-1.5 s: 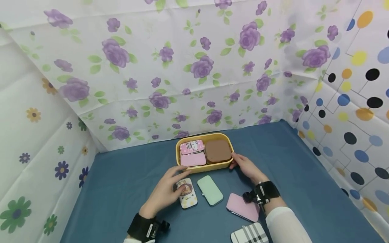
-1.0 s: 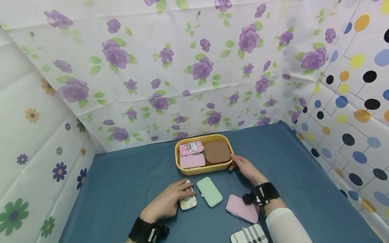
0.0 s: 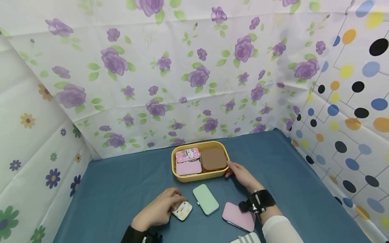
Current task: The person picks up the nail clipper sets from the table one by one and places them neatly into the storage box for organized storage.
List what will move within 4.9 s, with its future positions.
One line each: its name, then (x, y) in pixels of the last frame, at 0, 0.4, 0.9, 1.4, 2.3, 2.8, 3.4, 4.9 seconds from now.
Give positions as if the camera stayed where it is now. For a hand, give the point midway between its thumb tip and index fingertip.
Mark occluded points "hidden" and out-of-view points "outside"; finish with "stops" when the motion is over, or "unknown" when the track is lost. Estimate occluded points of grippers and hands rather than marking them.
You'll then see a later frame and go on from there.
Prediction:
white cartoon-print nail clipper case: (180, 208) (180, 208) (180, 208) (179, 209) (176, 208) (176, 201) (177, 176) (189, 153)
left hand: (176, 202) (176, 202) (177, 203) (178, 207) (178, 207) (177, 200) (178, 174) (188, 153)

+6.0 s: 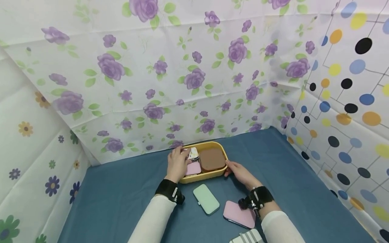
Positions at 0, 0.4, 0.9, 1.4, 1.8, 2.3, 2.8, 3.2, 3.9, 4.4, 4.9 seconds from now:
mint green nail clipper case: (206, 199) (206, 199) (206, 199) (206, 199) (206, 199) (206, 199) (206, 199) (207, 199) (206, 205) (205, 208) (205, 208)
left hand: (189, 153) (189, 153) (189, 153) (187, 153) (182, 156) (191, 171) (212, 194) (212, 206) (207, 206) stops

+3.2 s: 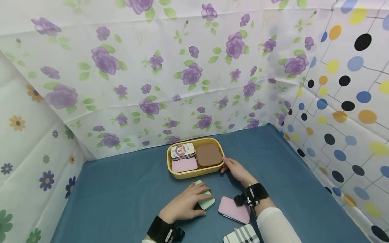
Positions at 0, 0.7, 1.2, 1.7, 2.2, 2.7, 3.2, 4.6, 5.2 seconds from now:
mint green nail clipper case: (203, 195) (202, 201) (201, 204) (200, 204) (201, 199) (192, 188) (188, 178) (185, 161) (187, 160)
left hand: (207, 202) (203, 202) (202, 203) (203, 204) (203, 199) (195, 187) (191, 178) (188, 161) (191, 161)

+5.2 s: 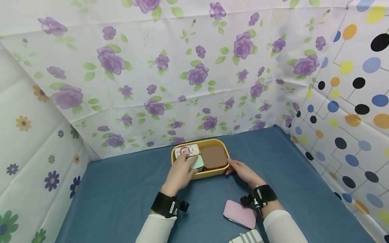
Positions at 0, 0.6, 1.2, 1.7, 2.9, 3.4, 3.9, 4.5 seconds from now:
left hand: (196, 162) (193, 163) (190, 163) (168, 163) (174, 169) stops
right hand: (225, 163) (225, 163) (225, 163) (224, 163) (224, 163) (233, 174) (236, 194) (229, 208)

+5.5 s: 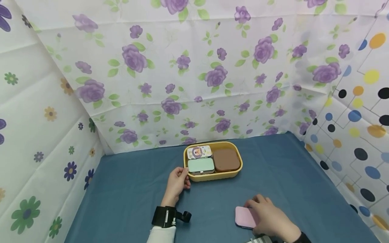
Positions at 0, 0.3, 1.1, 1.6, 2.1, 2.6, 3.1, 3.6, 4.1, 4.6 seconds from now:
plain pink nail clipper case: (250, 218) (250, 216) (239, 174) (235, 158) (229, 154) (225, 150) (223, 148) stops
right hand: (244, 218) (244, 216) (233, 173) (231, 158) (225, 153) (221, 149) stops

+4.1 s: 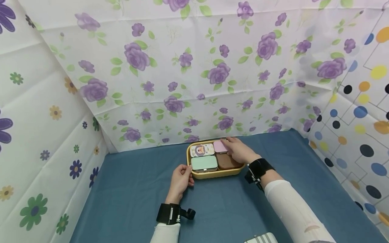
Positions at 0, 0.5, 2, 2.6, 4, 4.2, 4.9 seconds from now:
right hand: (221, 145) (222, 145) (227, 148) (243, 166) (248, 239) stops

